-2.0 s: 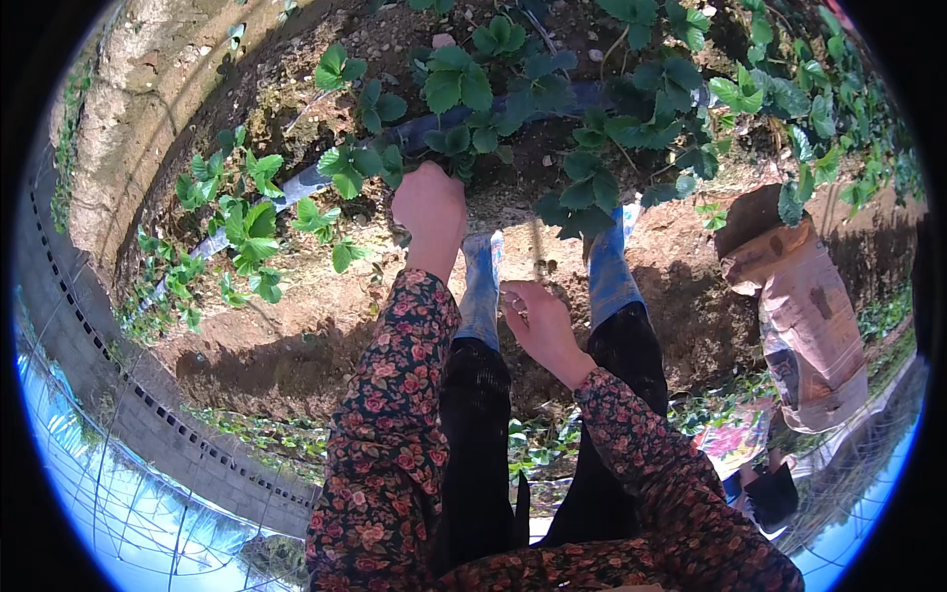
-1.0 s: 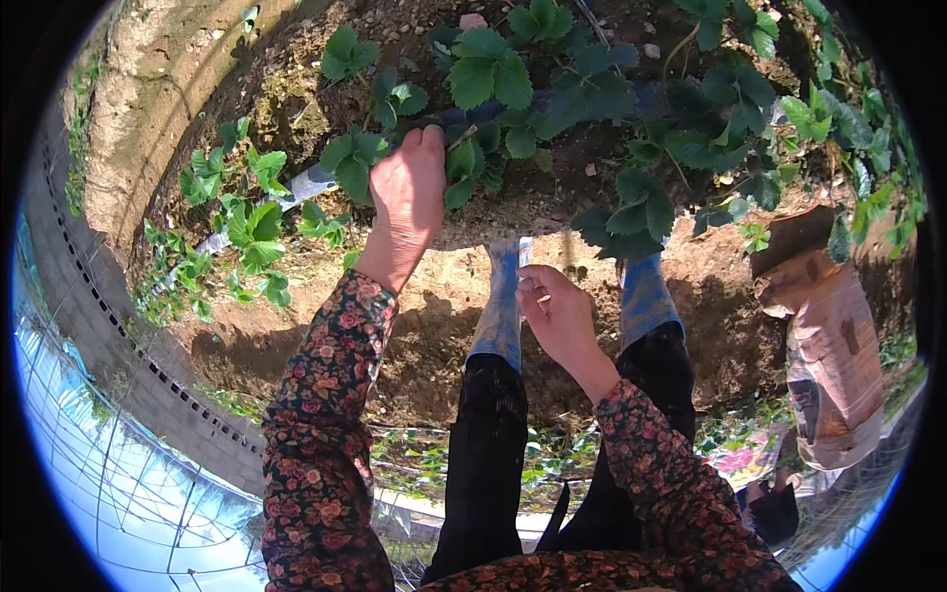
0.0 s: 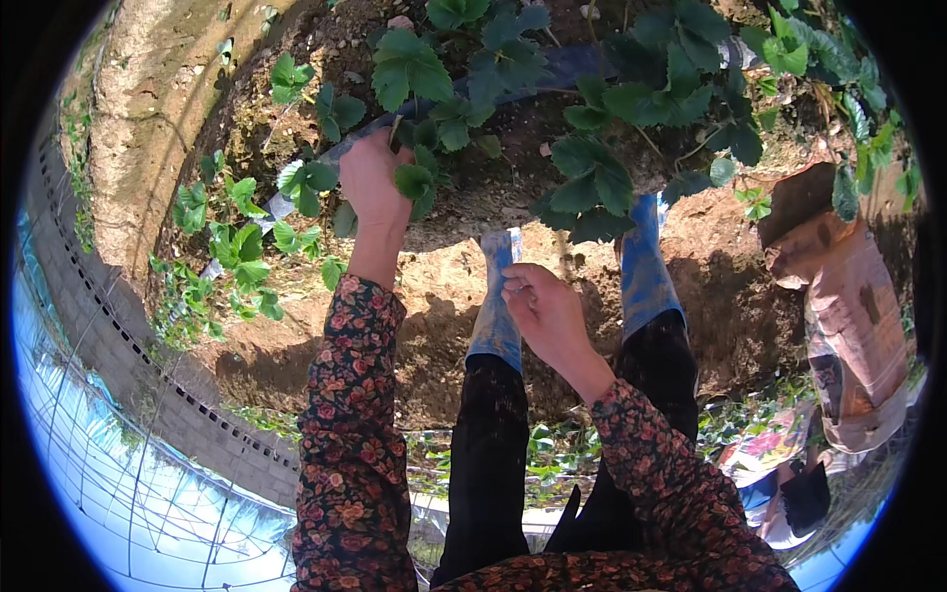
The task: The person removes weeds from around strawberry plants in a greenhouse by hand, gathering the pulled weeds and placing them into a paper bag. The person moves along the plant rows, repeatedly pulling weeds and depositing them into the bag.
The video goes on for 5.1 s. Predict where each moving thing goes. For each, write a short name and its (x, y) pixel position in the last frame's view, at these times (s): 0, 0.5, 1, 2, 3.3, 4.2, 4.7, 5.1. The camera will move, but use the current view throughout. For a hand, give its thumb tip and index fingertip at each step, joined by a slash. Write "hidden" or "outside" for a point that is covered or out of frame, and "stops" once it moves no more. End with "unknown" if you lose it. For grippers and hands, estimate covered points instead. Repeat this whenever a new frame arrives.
bunch of pulled weeds and leaves: hidden (398, 272) (568, 259) (574, 254) (524, 254) stops
left hand: (407, 145)/(394, 144) (348, 214)/(351, 222) (444, 173)/(431, 170) (442, 188)/(434, 171) (469, 58)/(446, 89) (417, 38)/(399, 46) (400, 51)/(399, 60) (477, 4)/(442, 11)
right hand: (511, 295)/(512, 275) (530, 279)/(540, 255) (568, 258)/(569, 295) (581, 251)/(564, 245) (503, 265)/(485, 266) (498, 263)/(483, 260) stops

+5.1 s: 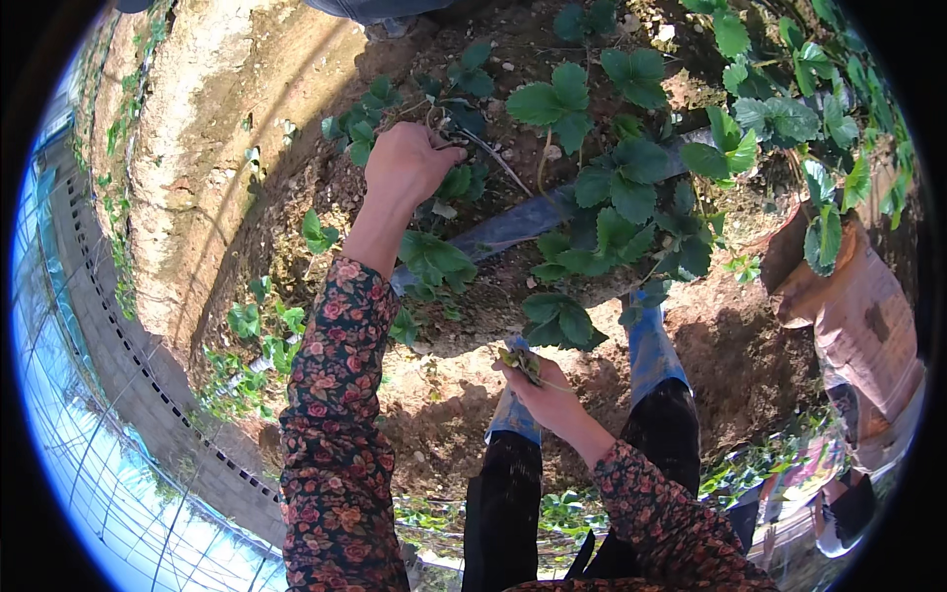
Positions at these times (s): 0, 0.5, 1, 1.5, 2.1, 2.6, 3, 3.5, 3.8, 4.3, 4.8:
bunch of pulled weeds and leaves: (522, 364) (534, 380) (550, 381) (558, 356) (548, 367) (539, 376) (528, 373) (541, 375) (544, 382) (542, 386) (539, 389)
left hand: (460, 153)/(433, 160) (516, 384)/(502, 382) (462, 203)/(448, 180) (517, 285)/(513, 277) (505, 318)/(500, 271) (426, 141)/(432, 127) (426, 140)/(424, 129) (350, 119)/(344, 110) (387, 125)/(394, 115) (407, 127)/(407, 119) (338, 116)/(340, 109)
right hand: (504, 370)/(494, 366) (548, 336)/(532, 322) (556, 336)/(556, 354) (558, 336)/(560, 333) (533, 336)/(528, 319) (528, 340)/(520, 319) (517, 329)/(510, 317) (527, 333)/(519, 320) (530, 341)/(521, 321) stops

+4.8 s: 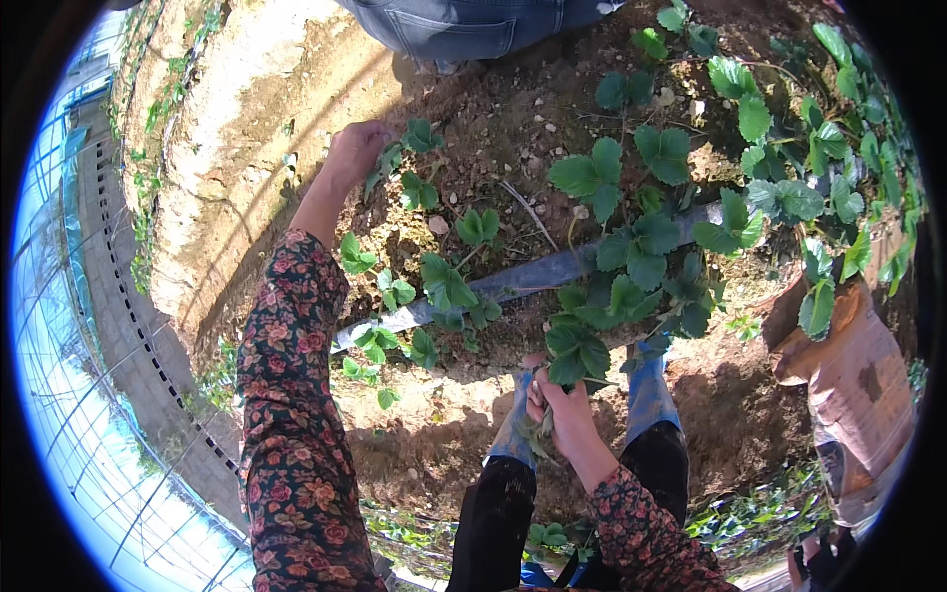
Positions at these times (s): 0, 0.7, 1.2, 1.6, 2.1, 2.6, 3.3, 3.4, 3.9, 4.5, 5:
bunch of pulled weeds and leaves: (543, 422) (545, 420) (546, 417) (546, 413) (559, 427) (614, 398) (608, 415) (618, 405) (650, 377) (656, 394) (648, 386)
left hand: (387, 143)/(389, 136) (434, 166)/(427, 167) (432, 167)/(428, 162) (421, 159)/(423, 155) (555, 381)/(567, 358) (561, 338)/(555, 331) (536, 295)/(534, 284) (569, 289)/(562, 279) (581, 313)/(601, 299) (519, 320)/(509, 326) (508, 324)/(501, 320)
right hand: (535, 377)/(528, 361) (539, 372)/(531, 359) (542, 370)/(536, 349) (531, 374)/(527, 354) (545, 406)/(537, 378) (602, 423)/(600, 406) (601, 431)/(600, 417) (607, 417)/(607, 414) (653, 361)/(651, 353) (657, 370)/(653, 367) (644, 367)/(642, 361)

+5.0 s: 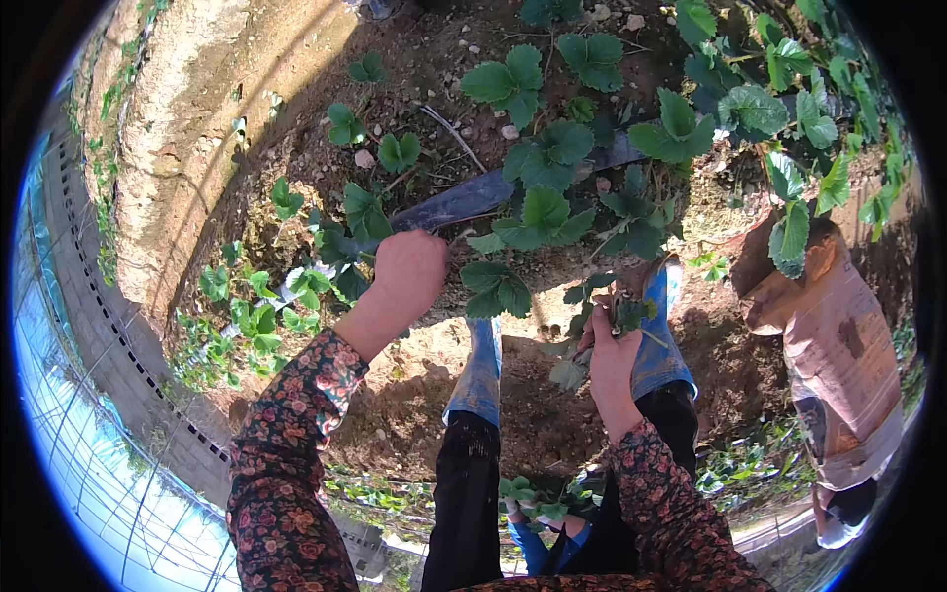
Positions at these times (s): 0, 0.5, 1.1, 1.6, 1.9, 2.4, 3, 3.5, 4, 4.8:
bunch of pulled weeds and leaves: (604, 326) (607, 338) (633, 357) (627, 340) (684, 388) (702, 327) (663, 303) (642, 298) (643, 264) (697, 344)
left hand: (443, 260)/(436, 256) (468, 247)/(459, 239) (615, 254)/(616, 261) (486, 208)/(468, 209) (509, 190)/(484, 186) (564, 222)/(557, 208) (510, 108)/(511, 86) (507, 133)/(513, 123) (447, 117)/(441, 114) (660, 223)/(637, 226)
right hand: (598, 305)/(595, 298) (593, 316)/(588, 314) (607, 379)/(590, 330) (608, 321)/(603, 310) (653, 376)/(654, 360) (677, 324)/(683, 293) (637, 329)/(627, 316) (618, 332)/(603, 311) (618, 293)/(605, 274) (691, 341)/(677, 322)

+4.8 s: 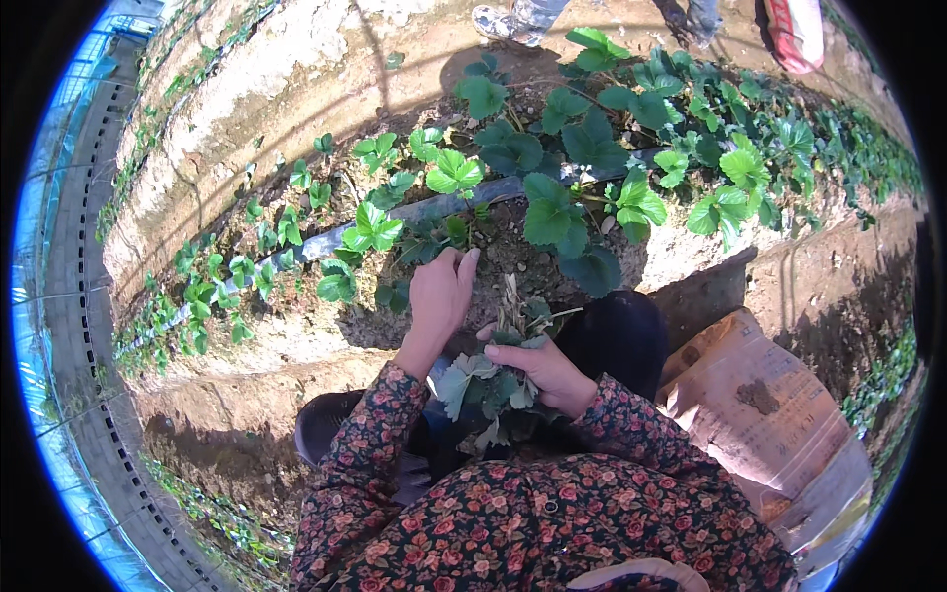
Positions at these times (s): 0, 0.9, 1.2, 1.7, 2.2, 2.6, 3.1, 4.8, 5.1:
bunch of pulled weeds and leaves: (503, 363) (547, 274) (538, 269) (532, 262) (530, 251) (531, 244) (562, 241) (510, 352) (487, 358)
left hand: (475, 260)/(465, 269) (453, 227)/(440, 226) (466, 222)/(447, 224) (412, 180)/(411, 189) (468, 218)/(451, 208) (463, 212)/(447, 208) (455, 224)/(444, 231) (479, 337)/(476, 344) (462, 330)/(456, 335)
right hand: (490, 352)/(483, 340) (528, 262)/(542, 246) (523, 258)/(533, 243) (515, 246)/(526, 235) (517, 232)/(526, 210) (518, 229)/(527, 209) (546, 226)/(557, 215) (490, 360)/(472, 329) (461, 364)/(452, 333)

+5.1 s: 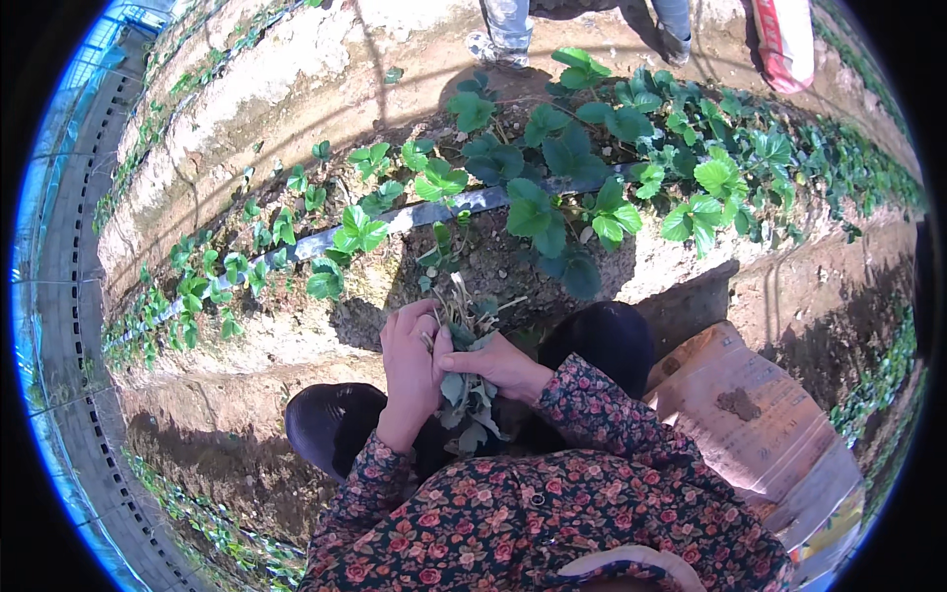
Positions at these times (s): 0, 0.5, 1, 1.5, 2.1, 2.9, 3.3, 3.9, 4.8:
bunch of pulled weeds and leaves: (466, 355) (480, 344) (491, 347) (467, 358) (450, 353) (431, 353) (433, 352) (416, 355) (457, 359)
left hand: (442, 327)/(437, 333) (468, 227)/(445, 227) (467, 217)/(461, 220) (516, 229)/(508, 212) (542, 226)/(529, 220) (512, 221)/(521, 214) (482, 223)/(491, 214) (503, 233)/(504, 223) (518, 195)/(513, 187)
right hand: (440, 359)/(433, 331) (442, 391)/(438, 384) (412, 411)/(409, 406) (402, 388)/(402, 383) (384, 382)/(386, 379) (385, 380)/(390, 380) (390, 375)/(397, 375) (373, 380)/(379, 380) (414, 392)/(419, 386)

